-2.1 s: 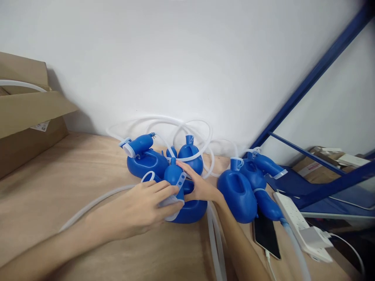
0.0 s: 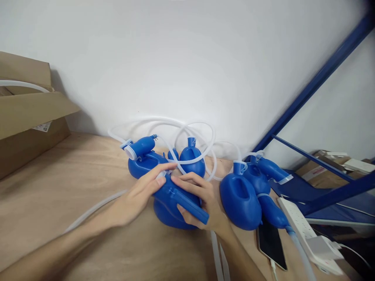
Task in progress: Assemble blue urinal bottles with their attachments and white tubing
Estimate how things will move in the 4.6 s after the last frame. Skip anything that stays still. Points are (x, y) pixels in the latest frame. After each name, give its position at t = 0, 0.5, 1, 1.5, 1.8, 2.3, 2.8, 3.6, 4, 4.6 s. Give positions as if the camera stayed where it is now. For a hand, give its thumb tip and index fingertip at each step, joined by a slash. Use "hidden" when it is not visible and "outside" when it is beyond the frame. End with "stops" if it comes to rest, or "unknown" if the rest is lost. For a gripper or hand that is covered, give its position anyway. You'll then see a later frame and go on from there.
blue funnel attachment with white cap: (179, 196) (171, 197) (173, 200) (170, 196) (167, 199) (165, 201) (162, 205) (169, 203) (174, 205) (179, 223)
left hand: (162, 176)/(174, 164) (157, 180)/(162, 165) (162, 200)/(180, 173) (156, 189)/(169, 181) (163, 194)/(167, 191) (156, 192)/(171, 189) (155, 198)/(167, 193) (162, 202)/(174, 190) (173, 228)/(175, 191) (172, 271)/(189, 264)
right hand: (175, 211)/(169, 180) (169, 206)/(161, 188) (182, 185)/(172, 176) (175, 198)/(181, 165) (175, 194)/(170, 183) (175, 196)/(169, 191) (173, 200)/(167, 197) (181, 196)/(174, 194) (201, 184)/(192, 172) (195, 209)/(192, 193)

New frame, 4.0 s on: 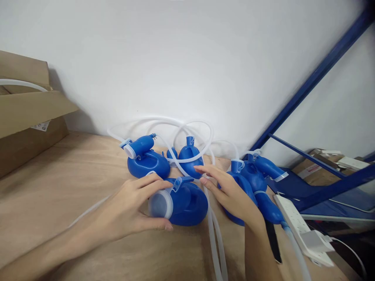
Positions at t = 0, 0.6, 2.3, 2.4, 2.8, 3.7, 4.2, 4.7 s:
blue urinal bottle: (185, 208) (185, 208) (185, 208) (185, 208) (185, 208) (185, 208) (185, 208) (173, 211)
blue funnel attachment with white cap: (173, 201) (178, 217) (175, 191) stops
white corrugated tube with cap: (91, 210) (91, 210) (175, 156) (165, 139) (120, 110) (128, 87) (71, 149) (48, 128)
left hand: (172, 222)/(174, 188) (172, 262)/(188, 255) unknown
right hand: (199, 180)/(191, 169) (194, 206)/(191, 190) (211, 160)/(206, 159) (216, 161)/(209, 150) (204, 215)/(196, 151) (188, 116)/(187, 100) (191, 176)/(185, 168) (184, 201)/(183, 188)

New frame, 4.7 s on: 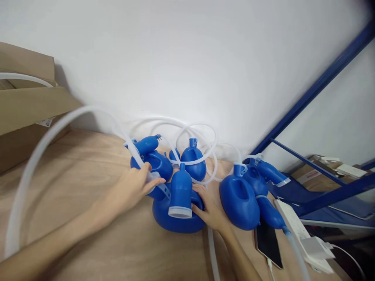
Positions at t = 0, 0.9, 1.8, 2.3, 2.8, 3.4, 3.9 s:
white corrugated tube with cap: (59, 126) (75, 164) (62, 166) (63, 166) (68, 165) stops
left hand: (160, 176)/(149, 175) (162, 188)/(169, 179) (161, 172)/(160, 180) (169, 192)/(169, 193) (164, 191)/(163, 195) (166, 193)/(164, 195) (166, 193)/(165, 194)
right hand: (189, 203)/(187, 190) (193, 200)/(189, 195) (195, 202)/(191, 195) (195, 203)/(191, 198) stops

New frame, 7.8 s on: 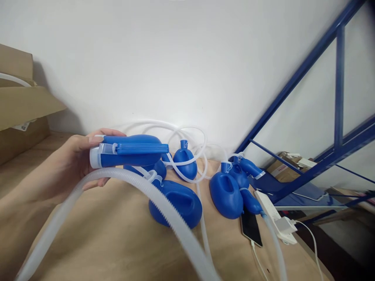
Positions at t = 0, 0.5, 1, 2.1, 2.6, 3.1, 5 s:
blue funnel attachment with white cap: (128, 151) (143, 181) (147, 154) (157, 193) (161, 176) (159, 181) (157, 183)
white corrugated tube with cap: (126, 176) (184, 238) (201, 207) (89, 150) (80, 158) (88, 155) (101, 149)
left hand: (109, 134)/(126, 139) (132, 172)/(139, 163) (130, 156)/(140, 144) (154, 195)/(164, 187) (154, 193)/(158, 149) (154, 169)/(158, 167) (149, 190)/(160, 173)
right hand: (217, 226)/(220, 225) (210, 163)/(207, 154) (188, 165)/(187, 153) (196, 168)/(187, 183) (194, 163)/(194, 184) (196, 168)/(189, 173) (194, 180)/(185, 180)

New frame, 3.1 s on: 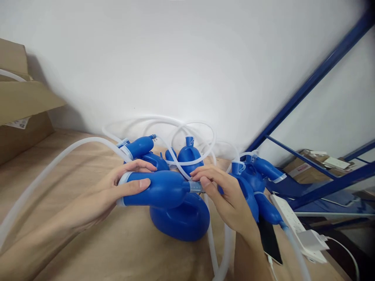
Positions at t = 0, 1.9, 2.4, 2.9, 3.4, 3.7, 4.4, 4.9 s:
blue funnel attachment with white cap: (157, 189) (148, 194) (146, 181) (149, 180) (151, 180) (151, 182) (152, 177) (153, 181)
white corrugated tube with cap: (54, 163) (62, 156) (59, 157) (62, 155) (60, 156) (63, 155) (60, 156) (60, 155)
left hand: (148, 177)/(156, 172) (142, 204)/(153, 186) (145, 196)/(148, 167) unknown
right hand: (203, 177)/(193, 183) (201, 196)/(189, 192) (205, 191)/(201, 174) (199, 198)/(202, 182) (196, 197)/(196, 180) (200, 204)/(199, 182) (192, 194)/(192, 178) (205, 190)/(198, 172)

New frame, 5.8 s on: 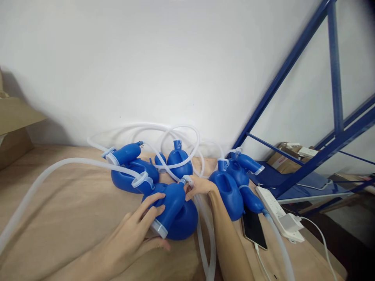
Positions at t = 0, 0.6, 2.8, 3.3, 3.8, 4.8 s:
blue urinal bottle: (178, 219) (162, 232) (68, 164) (57, 172) stops
blue funnel attachment with white cap: (169, 208) (159, 212) (48, 146) stops
white corrugated tube with cap: (45, 175) (46, 185) (104, 216) stops
blue urinal bottle: (227, 193) (227, 193) (223, 194) (203, 189) (183, 187) (191, 193)
left hand: (167, 241)/(164, 207) (139, 232)/(157, 187) (58, 170)/(63, 161) unknown
right hand: (185, 205)/(183, 196) (184, 208)/(166, 197) (218, 181)/(223, 170) (200, 179)/(203, 167) (183, 177)/(184, 164) (231, 173)/(235, 169)

